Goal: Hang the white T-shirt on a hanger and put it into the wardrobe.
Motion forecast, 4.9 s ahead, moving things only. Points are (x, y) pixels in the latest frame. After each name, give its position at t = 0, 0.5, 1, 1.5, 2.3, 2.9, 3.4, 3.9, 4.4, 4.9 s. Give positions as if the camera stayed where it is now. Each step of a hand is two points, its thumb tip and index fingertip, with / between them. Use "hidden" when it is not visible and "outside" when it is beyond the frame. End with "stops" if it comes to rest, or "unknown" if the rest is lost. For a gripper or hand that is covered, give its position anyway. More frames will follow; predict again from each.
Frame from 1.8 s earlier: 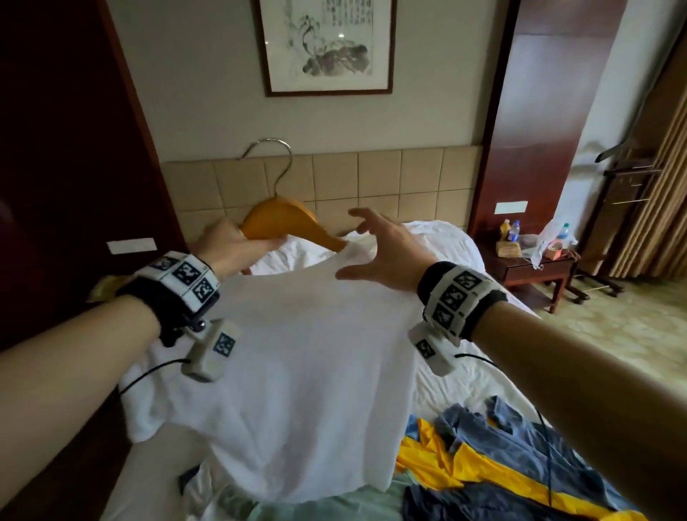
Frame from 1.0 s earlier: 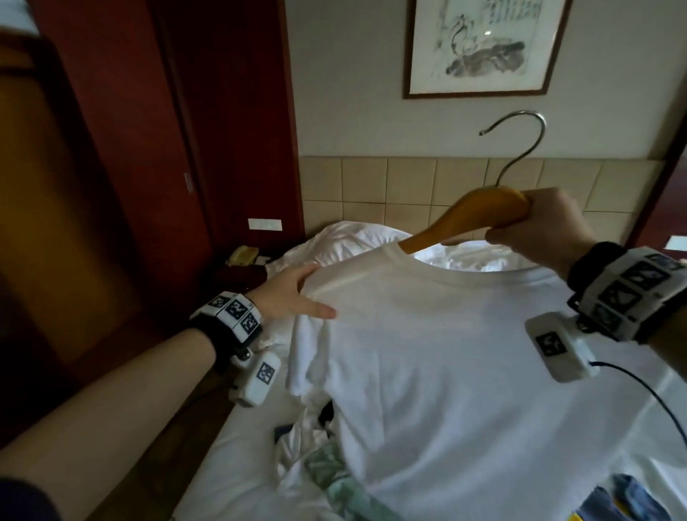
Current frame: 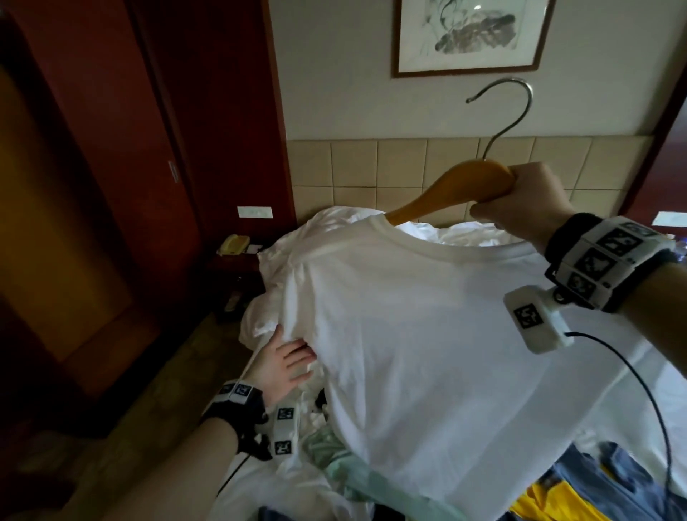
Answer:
white T-shirt: (440, 360) (456, 361) (449, 369) (436, 369) (137, 432) outside hidden hidden hidden hidden
wooden hanger: (476, 182) (488, 186) (479, 194) (447, 193) outside hidden hidden hidden hidden hidden
left hand: (281, 325)/(305, 345) (268, 335)/(281, 333) (262, 350)/(273, 346) (249, 281)/(250, 279) outside unknown
right hand: (475, 216)/(483, 205) (485, 214)/(493, 204) (477, 224)/(485, 212) (443, 225)/(449, 211) outside unknown

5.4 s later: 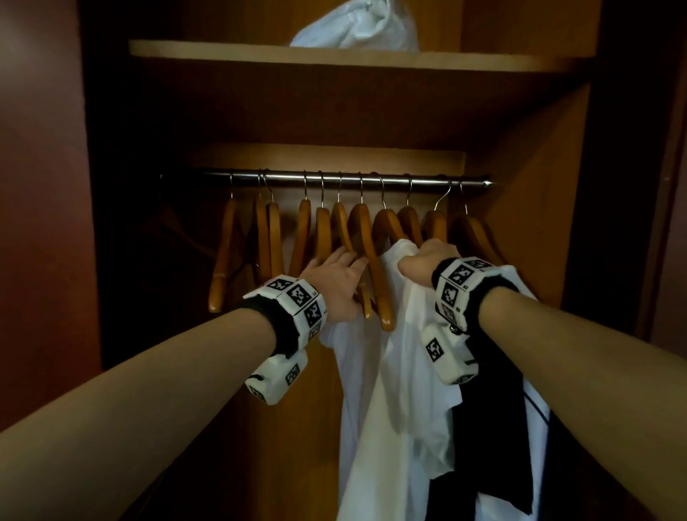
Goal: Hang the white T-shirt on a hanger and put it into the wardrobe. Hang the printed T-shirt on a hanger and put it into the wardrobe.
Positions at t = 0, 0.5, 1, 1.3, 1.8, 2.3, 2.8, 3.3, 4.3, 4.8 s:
white T-shirt: (399, 387) (403, 420) (403, 420) (403, 420) (403, 420) (403, 420) hidden hidden hidden hidden
wooden hanger: (363, 223) (358, 224) (349, 216) (381, 193) (553, 287) hidden hidden hidden hidden hidden
left hand: (366, 306)/(369, 252) (354, 305)/(365, 276) (330, 304)/(340, 269) (341, 288)/(340, 247) (512, 331)/(482, 267) unknown
right hand: (406, 265)/(420, 264) (361, 270)/(363, 275) (347, 266)/(357, 275) (371, 273)/(381, 278) outside unknown

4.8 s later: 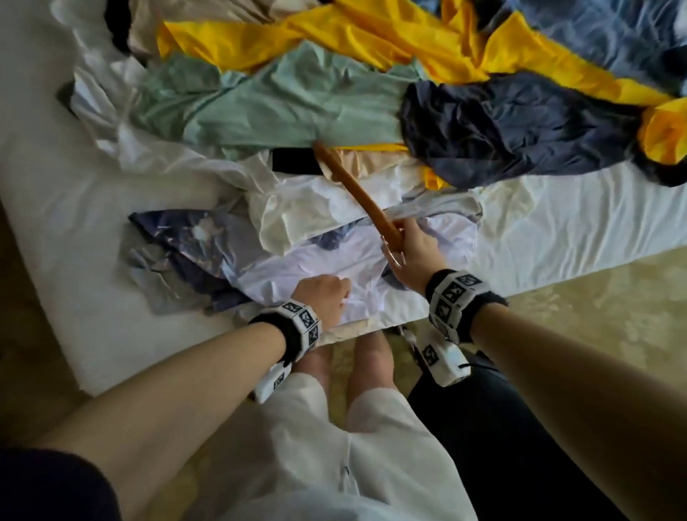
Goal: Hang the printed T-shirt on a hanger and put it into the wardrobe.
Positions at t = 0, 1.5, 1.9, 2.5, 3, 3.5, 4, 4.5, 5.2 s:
wooden hanger: (384, 226) (319, 177) (315, 159) (318, 191) (351, 163) (389, 32) (389, 49) (383, 124) (406, 125)
printed white and navy T-shirt: (311, 263) (303, 242) (305, 245) (297, 257) (308, 230) (284, 213) (298, 224) (299, 220) (303, 211)
left hand: (342, 300)/(344, 291) (270, 169)/(278, 173) (315, 208)/(310, 196) (279, 198)/(298, 206) (212, 104)/(215, 115) (127, 127)/(143, 94) (185, 229)/(223, 204) (167, 141)/(158, 171) (191, 184)/(211, 124)
right hand: (386, 245)/(392, 228) (326, 215)/(326, 182) (320, 195)/(314, 161) (322, 219)/(310, 195) (349, 181)/(354, 165) (380, 62)/(392, 32) (398, 84)/(402, 52) (401, 146)/(392, 133) (403, 154)/(400, 151)

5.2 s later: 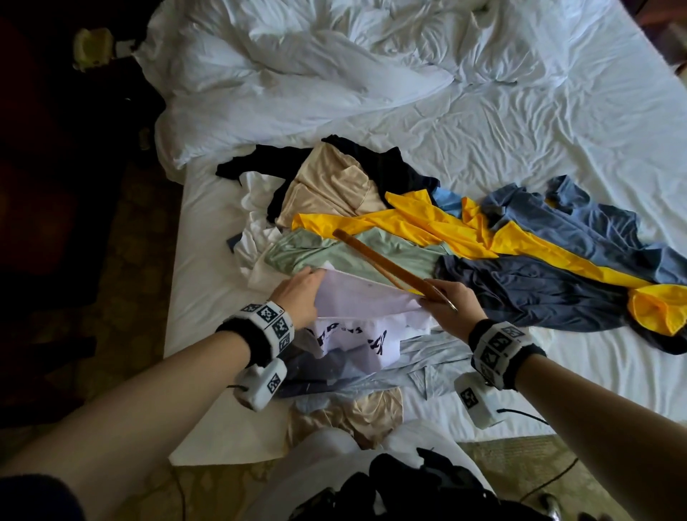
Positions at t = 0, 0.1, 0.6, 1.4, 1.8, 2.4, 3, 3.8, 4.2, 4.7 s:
wooden hanger: (424, 288) (433, 284) (420, 237) (413, 292) (425, 300) (393, 293) (386, 193) outside outside outside
printed white and navy T-shirt: (360, 328) (359, 328) (363, 331) (344, 330) (346, 331) (359, 342) (364, 311) (300, 66) (288, 80) (286, 97)
left hand: (309, 304)/(324, 276) (318, 300)/(328, 272) (322, 300)/(338, 278) (288, 282)/(288, 286) (266, 282)/(262, 276) (324, 293)/(340, 282) (352, 231)/(346, 198) outside outside outside
right hand: (422, 302)/(421, 301) (420, 294)/(417, 288) (390, 251)/(379, 226) (390, 303)/(383, 277) (414, 314)/(401, 289) (398, 307)/(389, 302) (378, 214)/(382, 206) outside outside (502, 95)/(511, 72)

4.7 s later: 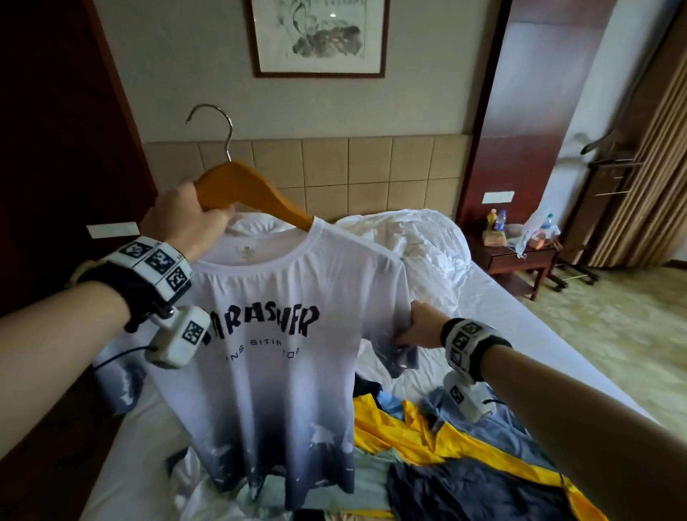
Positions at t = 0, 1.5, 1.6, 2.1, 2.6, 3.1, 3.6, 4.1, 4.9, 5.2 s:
wooden hanger: (232, 184) (291, 203) (290, 202) (291, 216) (149, 265) hidden hidden hidden hidden hidden
printed white and navy T-shirt: (268, 349) (306, 354) (303, 357) (305, 361) (223, 406) outside hidden hidden hidden hidden
left hand: (235, 204)/(207, 201) (183, 357)/(172, 339) (180, 387)/(162, 367) (174, 401)/(149, 348) (157, 289)/(121, 260) unknown
right hand: (394, 344)/(397, 330) (304, 225)/(307, 206) (305, 225)/(307, 206) (306, 238)/(307, 219) (174, 283)/(164, 252) outside unknown

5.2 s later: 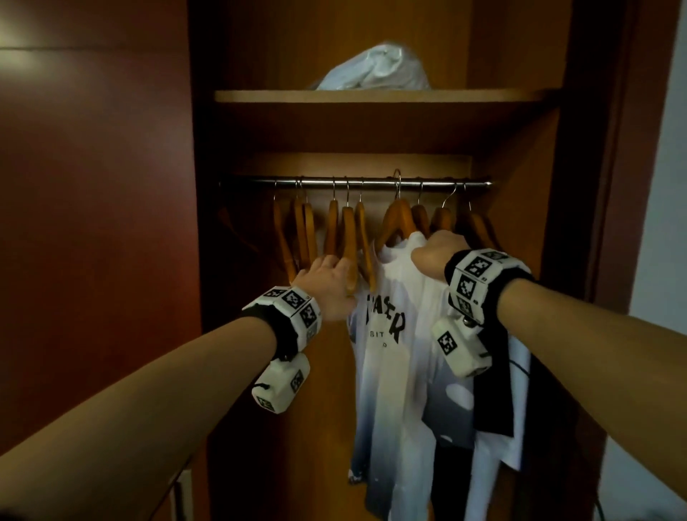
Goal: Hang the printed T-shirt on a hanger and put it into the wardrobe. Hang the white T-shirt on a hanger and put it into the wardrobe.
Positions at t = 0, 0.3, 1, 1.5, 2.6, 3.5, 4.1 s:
wooden hanger: (398, 217) (379, 205) (372, 214) (372, 214) hidden hidden hidden
printed white and navy T-shirt: (399, 371) (389, 342) (391, 356) (391, 356) (391, 356) hidden hidden
wooden hanger: (362, 223) (362, 223) (362, 217) (360, 203) outside hidden hidden
left hand: (357, 297)/(353, 256) (364, 269)/(358, 236) (364, 268)/(360, 248) (350, 270)/(348, 250) outside unknown
right hand: (421, 232)/(430, 253) (394, 222)/(404, 229) (365, 252)/(370, 256) (357, 248)/(364, 258) outside unknown

